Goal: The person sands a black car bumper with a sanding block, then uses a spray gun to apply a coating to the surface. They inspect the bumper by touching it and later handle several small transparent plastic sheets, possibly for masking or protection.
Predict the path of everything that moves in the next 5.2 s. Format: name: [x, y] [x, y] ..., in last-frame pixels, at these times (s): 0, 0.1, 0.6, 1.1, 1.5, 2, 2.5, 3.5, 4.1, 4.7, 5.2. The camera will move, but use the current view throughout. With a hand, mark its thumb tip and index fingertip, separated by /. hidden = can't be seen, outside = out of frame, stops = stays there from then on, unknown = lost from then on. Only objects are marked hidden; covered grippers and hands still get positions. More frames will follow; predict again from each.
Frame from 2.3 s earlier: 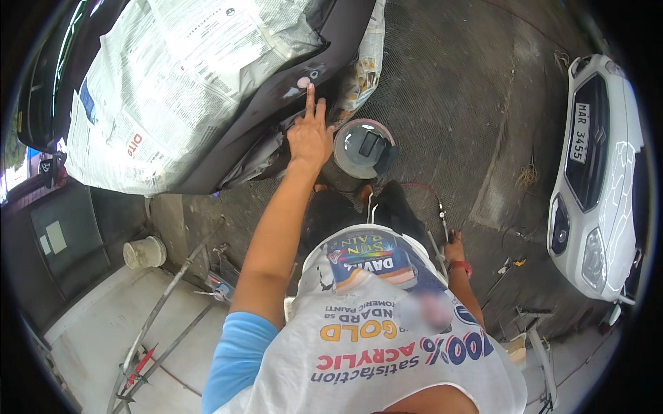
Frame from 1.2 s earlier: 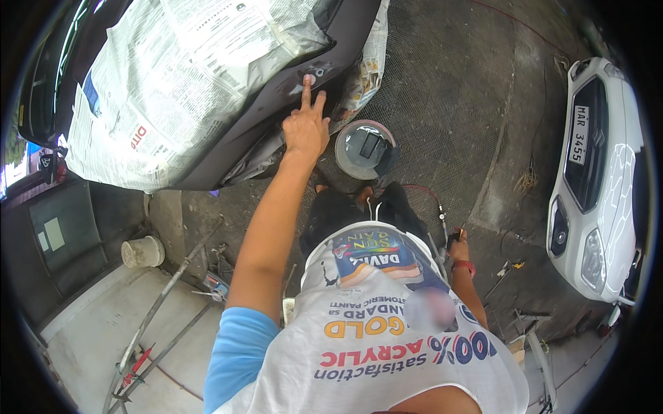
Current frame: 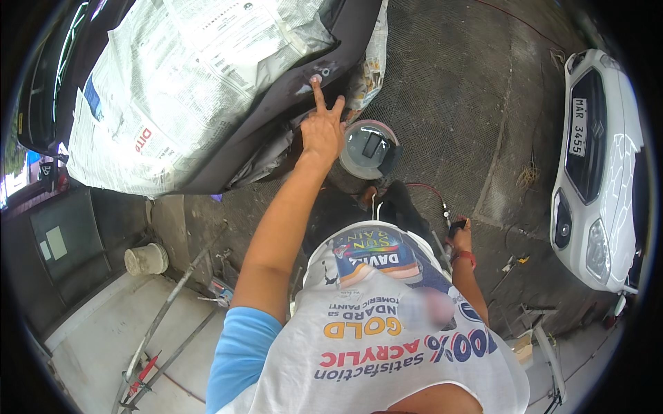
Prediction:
dark sanding block with yellow edge: [457, 227] [460, 214] [407, 127] [338, 90] [327, 94] [325, 81] [309, 87] [377, 135] [377, 135] hidden hidden
dark gray cloth: [390, 161] [390, 161] [390, 161] [390, 161] [390, 161] [390, 161] [390, 161] [393, 159] [398, 158] [394, 147] [346, 64]
left hand: [342, 125]/[338, 95] [342, 129]/[340, 100] [321, 136]/[323, 107] [285, 185]/[287, 158] [240, 206]/[240, 194] [249, 207]/[251, 190] [256, 208]/[258, 192] [343, 228]/[339, 219] [383, 182]/[383, 162] [374, 149]/[358, 136] [281, 238]/[276, 237]
right hand: [456, 226]/[459, 216] [455, 218]/[459, 208] [404, 137]/[405, 126] [311, 102]/[328, 76] [292, 107]/[320, 82] [291, 96]/[317, 70] [277, 106]/[301, 79] [394, 167]/[402, 149] [385, 190]/[392, 180] [404, 140]/[399, 139] [338, 78]/[351, 57]

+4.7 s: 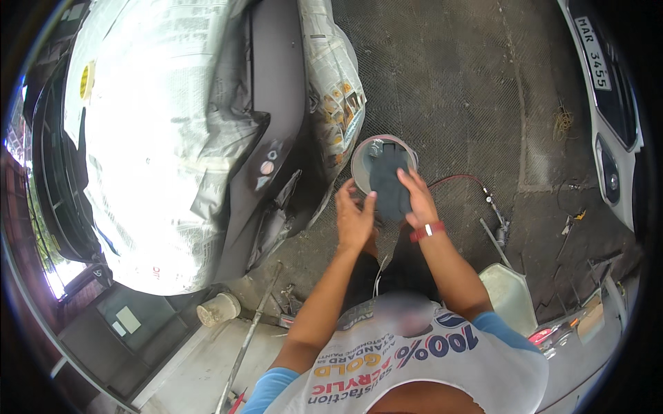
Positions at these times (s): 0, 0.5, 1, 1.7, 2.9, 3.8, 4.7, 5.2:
dark sanding block with yellow edge: hidden hidden hidden hidden [381, 158] [463, 139] hidden [402, 124]
dark gray cloth: [390, 186] [289, 132] [247, 211] [307, 98] [347, 272] [319, 278] [301, 310] [294, 307]
left hand: [371, 193]/[351, 181] [322, 282]/[319, 279] [302, 274]/[302, 271] [302, 292]/[300, 289] [349, 276]/[354, 276] [321, 272]/[317, 267] [293, 298]/[298, 294] [295, 301]/[297, 299]
right hand: [401, 171]/[399, 165] [294, 145]/[296, 115] [256, 222]/[242, 199] [314, 110]/[307, 85] [378, 170]/[376, 163] [458, 145]/[469, 135] unknown

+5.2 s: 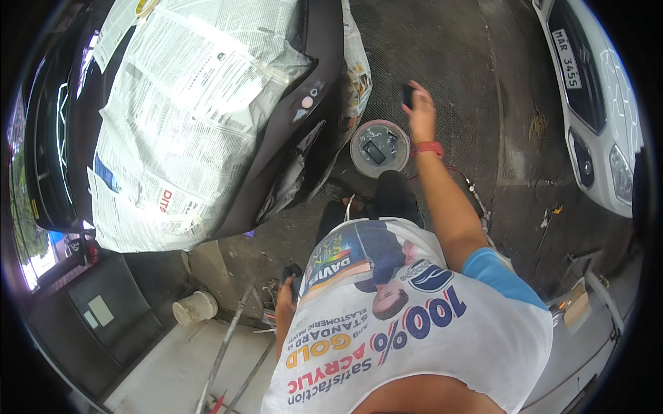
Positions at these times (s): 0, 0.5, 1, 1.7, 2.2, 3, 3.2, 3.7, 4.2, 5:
dark sanding block with yellow edge: [408, 96] [328, 99] [326, 94] [328, 104] [338, 88] [335, 88] [325, 98] [342, 88] [328, 90] [337, 84]
dark gray cloth: [292, 277] [269, 283] [257, 273] [261, 273] [262, 274] [262, 277] [261, 277] [260, 274] stops
left hand: [292, 274]/[292, 275] [269, 282]/[271, 281] [257, 271]/[255, 269] [262, 275]/[264, 273] [263, 274]/[264, 273] [261, 279]/[263, 276] [261, 276]/[263, 274] [261, 274]/[261, 273] [262, 273]/[262, 271] [255, 273]/[261, 273]
right hand: [420, 89]/[411, 83] [305, 118]/[316, 90] [295, 107]/[314, 82] [310, 120]/[320, 92] [313, 104]/[327, 77] [313, 105]/[326, 76] [303, 118]/[316, 88] [317, 106]/[333, 78] [301, 110]/[316, 80] [316, 104]/[327, 73]

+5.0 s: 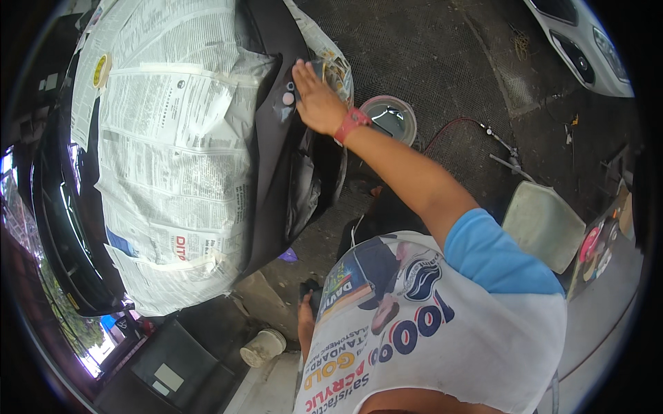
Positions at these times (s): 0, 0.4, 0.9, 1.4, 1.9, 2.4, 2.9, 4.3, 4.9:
dark sanding block with yellow edge: [311, 73] [308, 95] [293, 102] [289, 123] [311, 99] [351, 135] hidden hidden hidden
dark gray cloth: [310, 293] [315, 285] [321, 294] [316, 286] [316, 285] [322, 246] [368, 84] [314, 63] [316, 119]
left hand: [308, 293]/[315, 291] [311, 281]/[309, 279] [320, 293]/[326, 292] [316, 283]/[318, 280] [315, 282]/[319, 281] [317, 238]/[314, 233] [342, 160]/[334, 148] [331, 265]/[327, 264] [346, 270]/[341, 270]
right hand: [299, 101]/[297, 67] [301, 129]/[292, 92] [285, 142]/[279, 103] [283, 160]/[273, 123] [299, 129]/[297, 91] [358, 166]/[345, 140] [372, 70]/[361, 66] [313, 66]/[313, 49] [319, 129]/[314, 114]

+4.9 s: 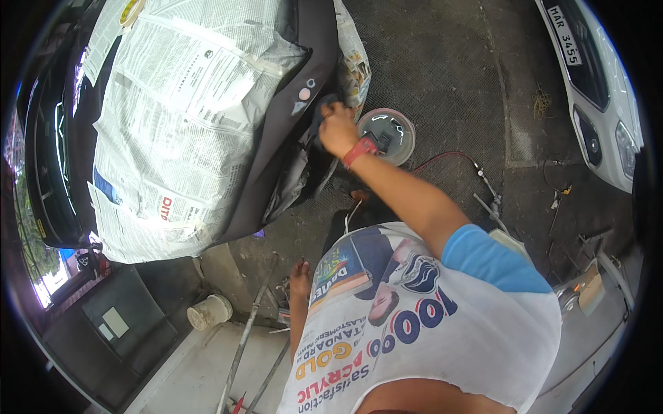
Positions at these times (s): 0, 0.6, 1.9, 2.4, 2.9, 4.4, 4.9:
dark gray cloth: [323, 116] [339, 111] [363, 146] [423, 167] [403, 152] [409, 134] [409, 134]
left hand: [308, 263]/[303, 261] [308, 276]/[305, 272] [313, 269]/[307, 265] [344, 243]/[335, 239] [345, 259]/[337, 255] [431, 249]/[420, 240] [494, 247]/[495, 241]
right hand: [323, 126]/[323, 110] [342, 113]/[337, 100] [369, 144]/[368, 132] [432, 145]/[426, 143] [421, 137]/[417, 133] [502, 218]/[499, 217] [487, 193]/[480, 201]

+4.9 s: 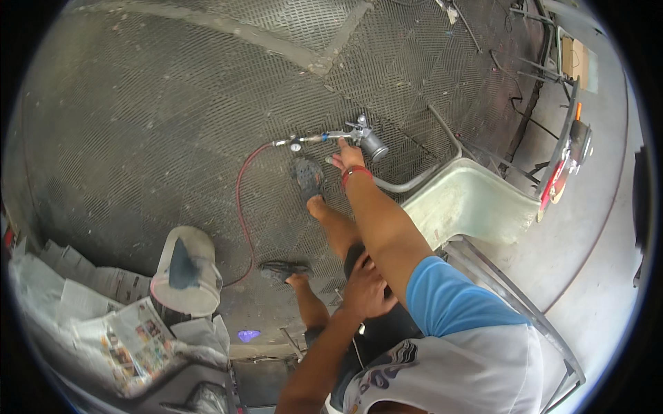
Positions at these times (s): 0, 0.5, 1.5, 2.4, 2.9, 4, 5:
red air hose: [239, 188] [239, 188] outside [263, 413] outside outside outside
left hand: [397, 292]/[396, 269] [392, 292]/[392, 274] outside outside/[139, 409] [182, 408]/[170, 406] [65, 357]/[62, 369] [169, 409]/outside
right hand: [338, 137]/[344, 146] [340, 125]/[343, 126] unknown

